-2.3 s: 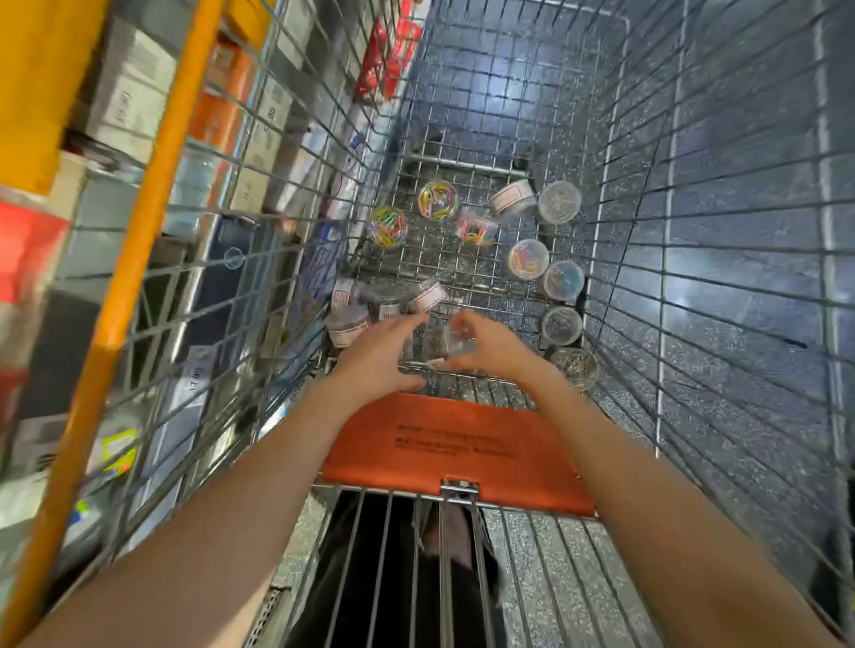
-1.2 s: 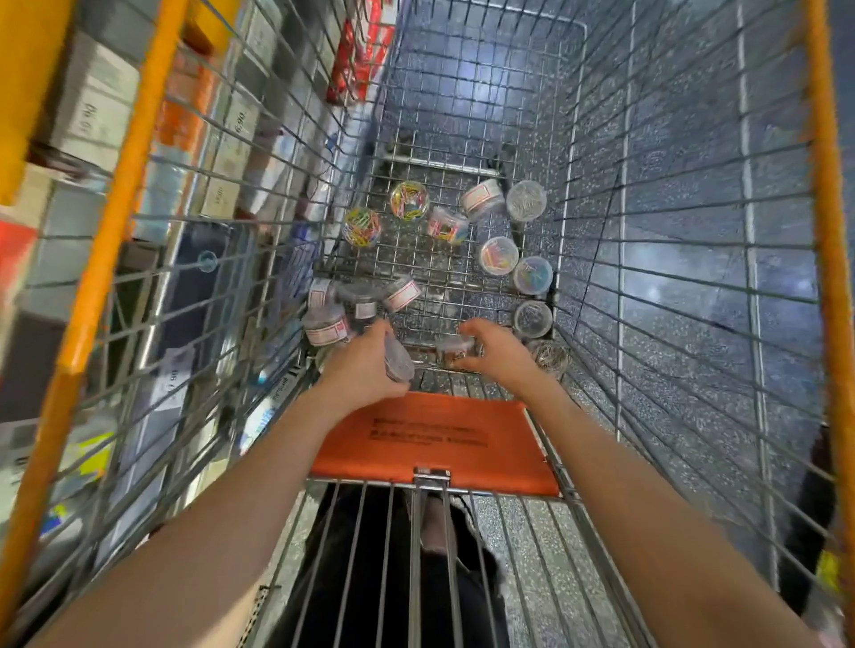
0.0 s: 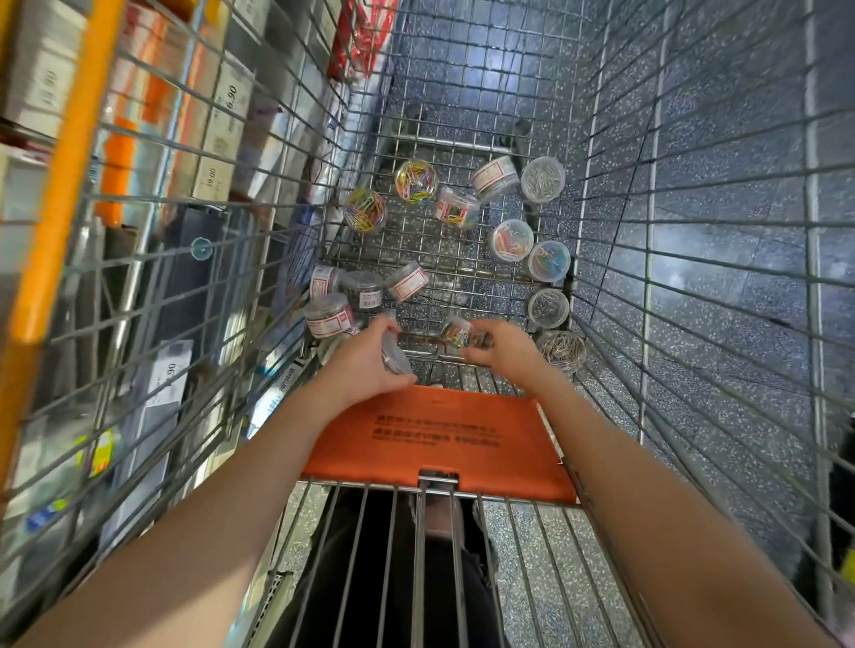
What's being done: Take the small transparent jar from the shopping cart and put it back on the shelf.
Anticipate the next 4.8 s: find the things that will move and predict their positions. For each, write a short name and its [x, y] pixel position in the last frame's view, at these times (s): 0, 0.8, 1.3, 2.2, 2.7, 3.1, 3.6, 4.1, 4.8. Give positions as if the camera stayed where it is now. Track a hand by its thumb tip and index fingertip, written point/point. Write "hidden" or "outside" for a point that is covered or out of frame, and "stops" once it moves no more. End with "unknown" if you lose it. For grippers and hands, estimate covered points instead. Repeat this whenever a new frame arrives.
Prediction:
small clear jar of colored paper clips: [462, 335] [401, 351] [384, 343] [363, 333] [367, 294] [248, 207] hidden hidden hidden
small clear jar with red and white label: [406, 282] [406, 282] [406, 282] [410, 291] [432, 263] [442, 223] hidden hidden hidden
left hand: [420, 379]/[402, 332] [429, 396]/[397, 326] [407, 376]/[382, 330] [384, 357]/[360, 316] [393, 331]/[356, 254] [323, 321]/[173, 29] unknown
right hand: [458, 351]/[464, 336] [399, 378]/[405, 340] [402, 341]/[410, 307] [415, 304]/[416, 272] [433, 278]/[427, 233] [446, 239]/[429, 127] unknown

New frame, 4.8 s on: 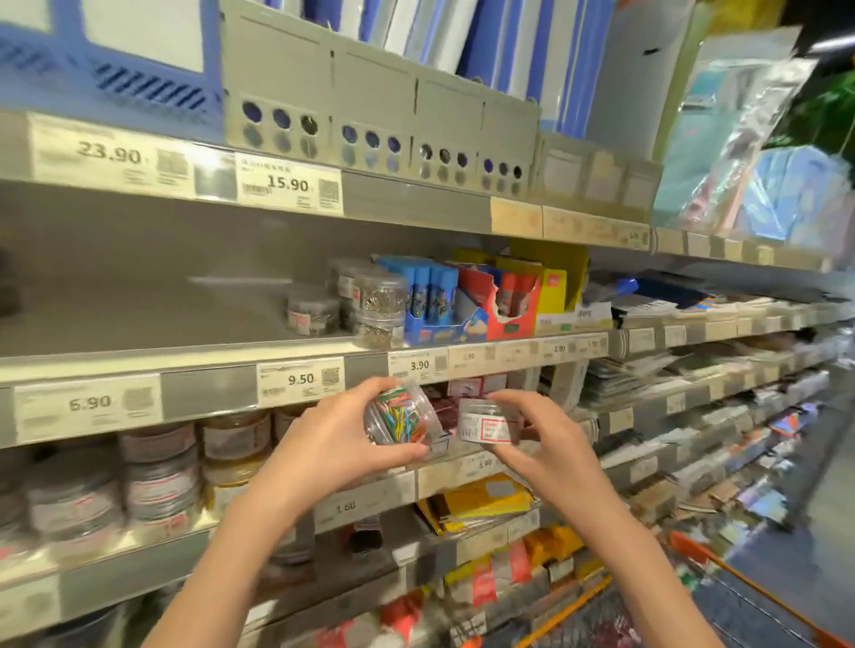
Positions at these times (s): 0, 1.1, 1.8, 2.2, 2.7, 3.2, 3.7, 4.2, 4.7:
small clear jar of metal clips: hidden hidden [32, 314] [32, 314] [32, 314] [32, 314] [32, 314] [44, 317] [165, 259]
small clear jar of colored paper clips: [402, 418] [171, 276] [131, 280] [183, 263] [238, 297] [254, 321] [246, 324] stops
small clear jar with red and white label: [489, 422] [282, 305] [260, 329] [257, 327] [317, 326] stops
left hand: [432, 450]/[407, 378] [208, 302]/[182, 239] [173, 306]/[138, 245] [216, 290]/[199, 225] [253, 326]/[241, 294] [268, 335]/[248, 286] [154, 320]/[141, 278] [122, 325]/[107, 275] [196, 242]/[200, 240]
right hand: [485, 443]/[483, 395] [269, 316]/[283, 269] [258, 323]/[252, 308] [245, 342]/[249, 304] [292, 348]/[307, 315] [314, 348]/[329, 313] [312, 350]/[333, 307] stops

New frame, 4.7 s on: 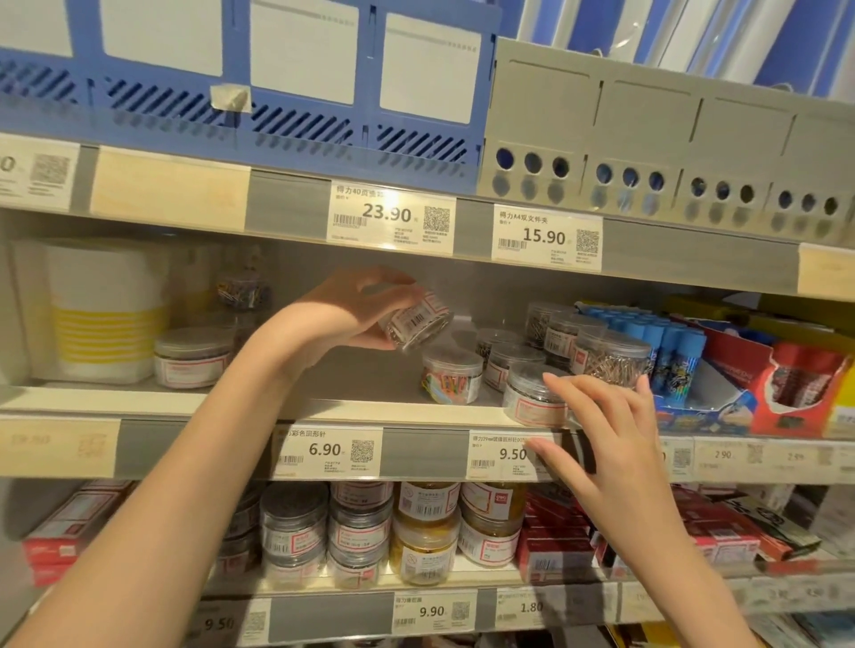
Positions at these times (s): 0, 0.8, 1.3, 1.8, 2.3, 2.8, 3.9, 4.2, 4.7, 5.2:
small clear jar of metal clips: [417, 321] [484, 316] [503, 325] [510, 325] [511, 324] [504, 320] stops
small clear jar of colored paper clips: [452, 375] [452, 375] [452, 375] [452, 375] [452, 375] [452, 375] [313, 361] [270, 307] [225, 298] [220, 299]
left hand: [424, 293]/[425, 290] [513, 289]/[481, 295] [525, 316]/[497, 296] [530, 324]/[512, 296] [534, 322]/[507, 283] [427, 336]/[424, 301] [267, 359]/[259, 377] [267, 351]/[260, 366] [265, 353]/[265, 359] [263, 349]/[251, 369]
right hand: [534, 432]/[547, 370] [534, 431]/[546, 369] [536, 428]/[550, 368] [535, 429]/[551, 368] [533, 431]/[555, 365] [472, 381]/[484, 357] [307, 361]/[299, 329] [258, 313]/[264, 271] [209, 296]/[222, 272] [223, 314]/[226, 274]

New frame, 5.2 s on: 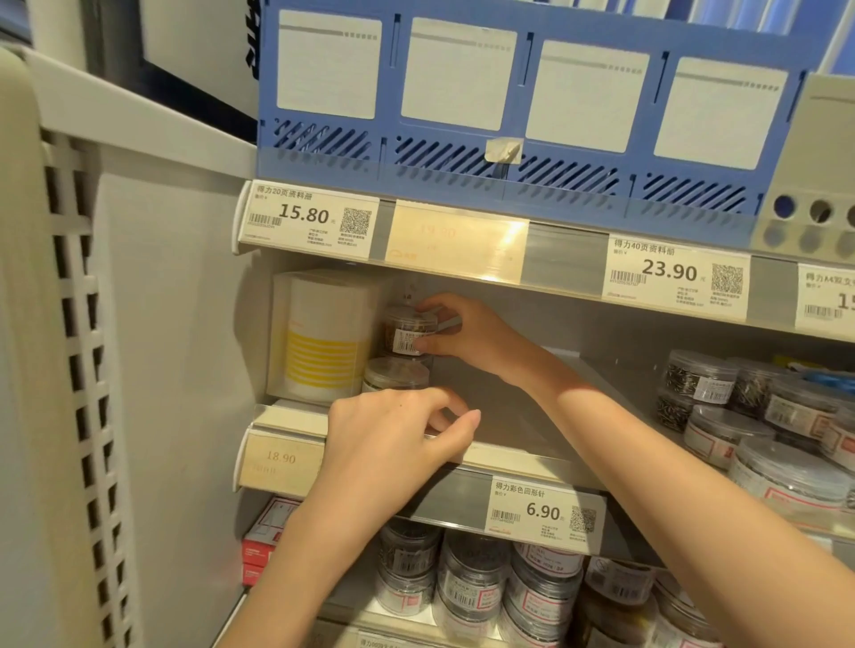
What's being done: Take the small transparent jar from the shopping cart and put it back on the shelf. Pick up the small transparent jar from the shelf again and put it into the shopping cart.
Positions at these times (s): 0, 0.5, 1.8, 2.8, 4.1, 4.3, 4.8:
left hand: [484, 396]/[463, 412] [486, 399]/[473, 410] outside outside outside outside outside
right hand: [411, 346]/[411, 306] [458, 372]/[462, 325] unknown

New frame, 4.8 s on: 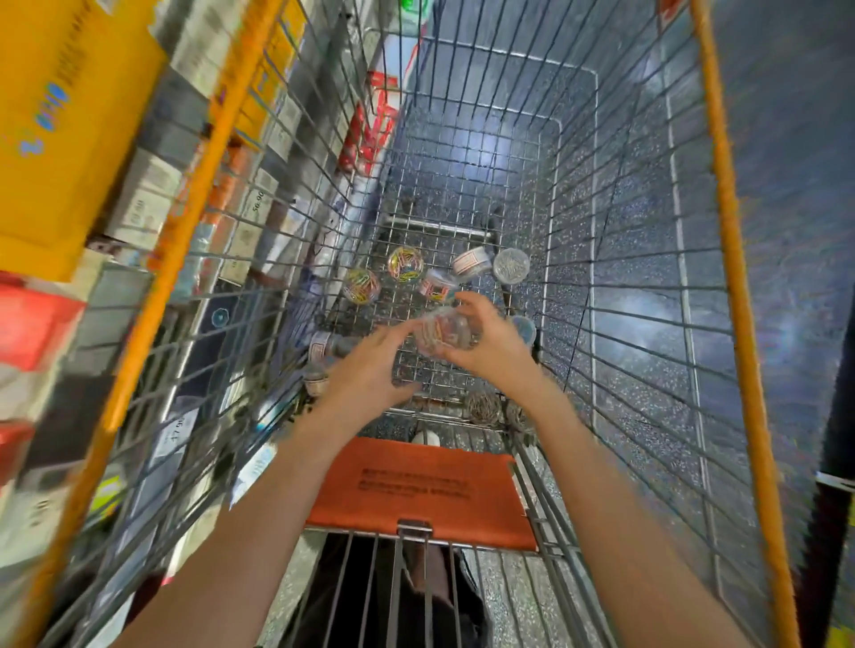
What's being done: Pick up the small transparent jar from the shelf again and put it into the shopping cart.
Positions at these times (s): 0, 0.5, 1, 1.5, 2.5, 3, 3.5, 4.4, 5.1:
small clear jar of multicolored pins: [448, 330] [428, 356] [417, 354] [411, 369] [389, 384] hidden hidden hidden hidden
small clear jar with bluish contents: [522, 330] [522, 330] [522, 330] [507, 334] [460, 343] [393, 393] [380, 410] [389, 394] [390, 391]
left hand: [425, 382]/[420, 312] [445, 390]/[428, 324] [436, 380]/[411, 332] [429, 393]/[411, 341] [426, 397]/[391, 358] [413, 421]/[382, 348] [422, 423]/[396, 367] [406, 410]/[386, 358] [403, 413]/[385, 352]
right hand: [434, 352]/[454, 293] [418, 376]/[441, 303] [483, 348]/[503, 322] [492, 348]/[508, 316] [449, 350]/[468, 308] [391, 378]/[401, 348] [387, 388]/[393, 359] [471, 418]/[474, 373] [479, 423]/[470, 382]

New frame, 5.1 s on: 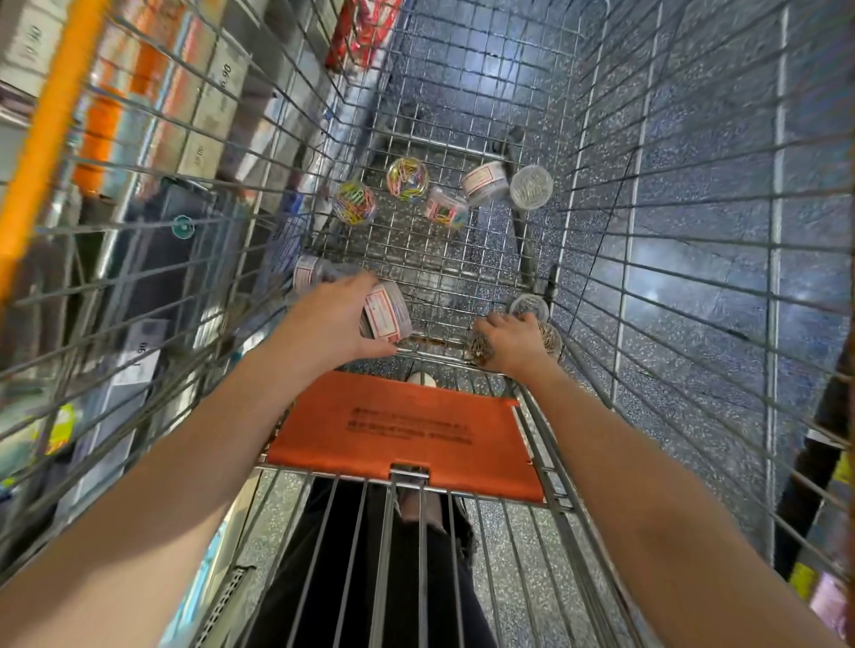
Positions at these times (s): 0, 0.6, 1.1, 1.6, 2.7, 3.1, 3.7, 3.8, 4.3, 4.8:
small clear jar of silver paper clips: [484, 346] [468, 330] [446, 330] [459, 303] hidden hidden hidden hidden hidden hidden
right hand: [482, 365]/[474, 321] [461, 344]/[467, 305] [440, 346]/[450, 302] [447, 320]/[463, 271] unknown

